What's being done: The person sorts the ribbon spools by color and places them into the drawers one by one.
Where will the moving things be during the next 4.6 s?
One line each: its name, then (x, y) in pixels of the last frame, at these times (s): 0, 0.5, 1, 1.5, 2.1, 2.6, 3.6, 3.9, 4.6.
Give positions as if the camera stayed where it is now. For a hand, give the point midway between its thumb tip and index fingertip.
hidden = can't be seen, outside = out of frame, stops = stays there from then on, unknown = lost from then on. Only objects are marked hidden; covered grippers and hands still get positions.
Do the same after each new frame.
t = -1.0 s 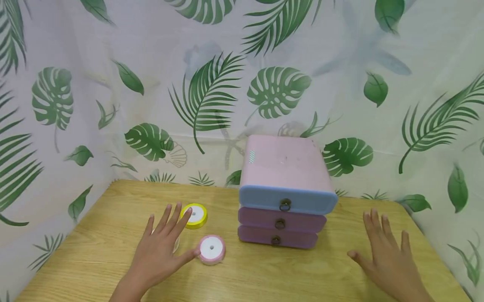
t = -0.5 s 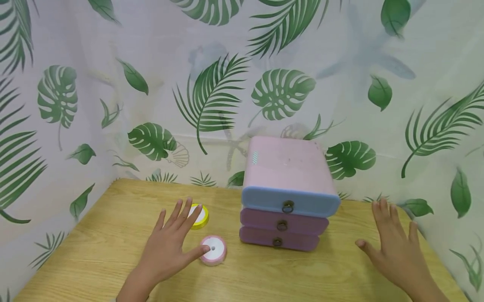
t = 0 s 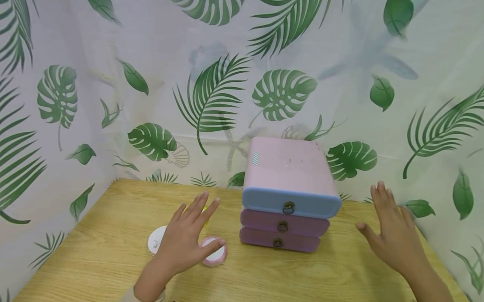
left hand: (231, 213) (249, 215) (258, 214) (276, 218) (285, 210) (289, 209) (294, 213) stops
right hand: (361, 197) (350, 182) (337, 176) (331, 177) stops

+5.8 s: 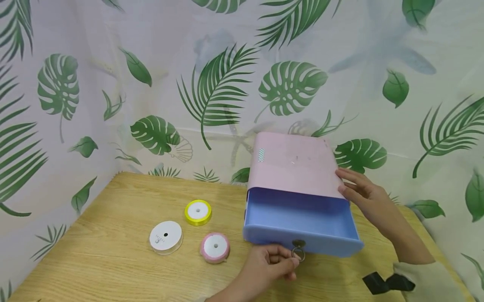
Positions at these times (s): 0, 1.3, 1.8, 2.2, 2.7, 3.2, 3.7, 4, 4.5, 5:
blue drawer with ring pull: (301, 239) (301, 250) stops
left hand: (301, 253) (301, 266) (298, 264) (289, 262) (262, 256) (234, 234) (230, 235) (231, 241) stops

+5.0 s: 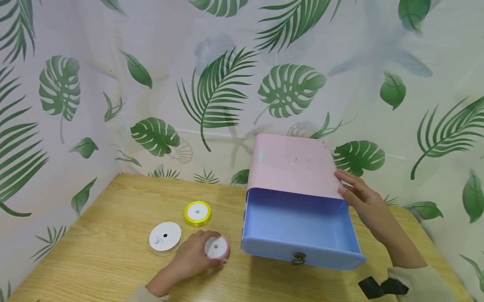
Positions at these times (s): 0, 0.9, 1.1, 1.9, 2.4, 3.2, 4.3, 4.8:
pink ribbon spool: (216, 247) (214, 224) (215, 220) (237, 204) (254, 208) (272, 207) (272, 232) (272, 232)
left hand: (231, 242) (230, 219) (230, 216) (252, 202) (267, 206) (282, 207) (279, 200) (280, 214)

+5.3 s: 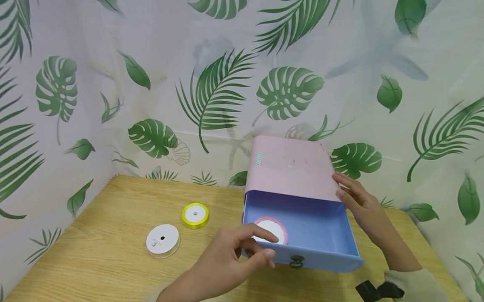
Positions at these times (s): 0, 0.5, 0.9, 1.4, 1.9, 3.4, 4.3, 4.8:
blue drawer with ring pull: (299, 254) (299, 254) (299, 254) (299, 254) (299, 254) (296, 215) (294, 203) (294, 204)
left hand: (281, 242) (288, 268) (292, 273) (292, 267) (299, 267) (300, 224) (298, 210) (294, 215)

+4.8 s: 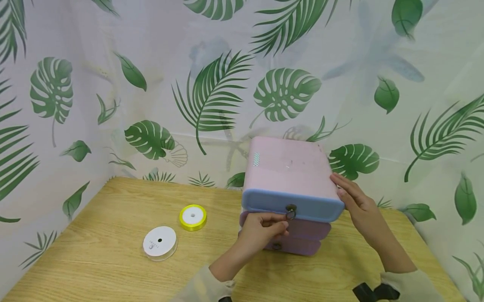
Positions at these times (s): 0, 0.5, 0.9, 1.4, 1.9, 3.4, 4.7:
purple drawer with ring pull: (290, 227) (290, 227) (290, 227) (290, 227) (285, 227) (287, 239) (287, 270)
left hand: (292, 216) (285, 227) (283, 230) (286, 229) (286, 229) (289, 241) (289, 278)

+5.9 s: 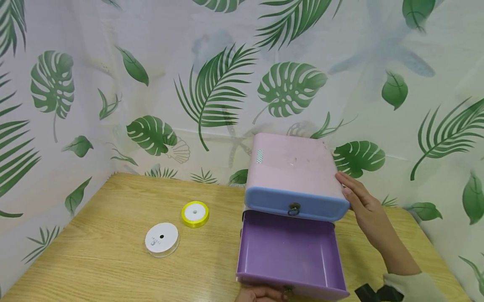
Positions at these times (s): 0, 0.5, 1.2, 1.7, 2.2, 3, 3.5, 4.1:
white ribbon spool: (162, 238) (162, 238) (162, 238) (162, 238) (162, 238) (162, 238) (161, 238) (168, 230)
left hand: (286, 288) (275, 289) (242, 275) (209, 236) (190, 221) (189, 228) (185, 229) (192, 221)

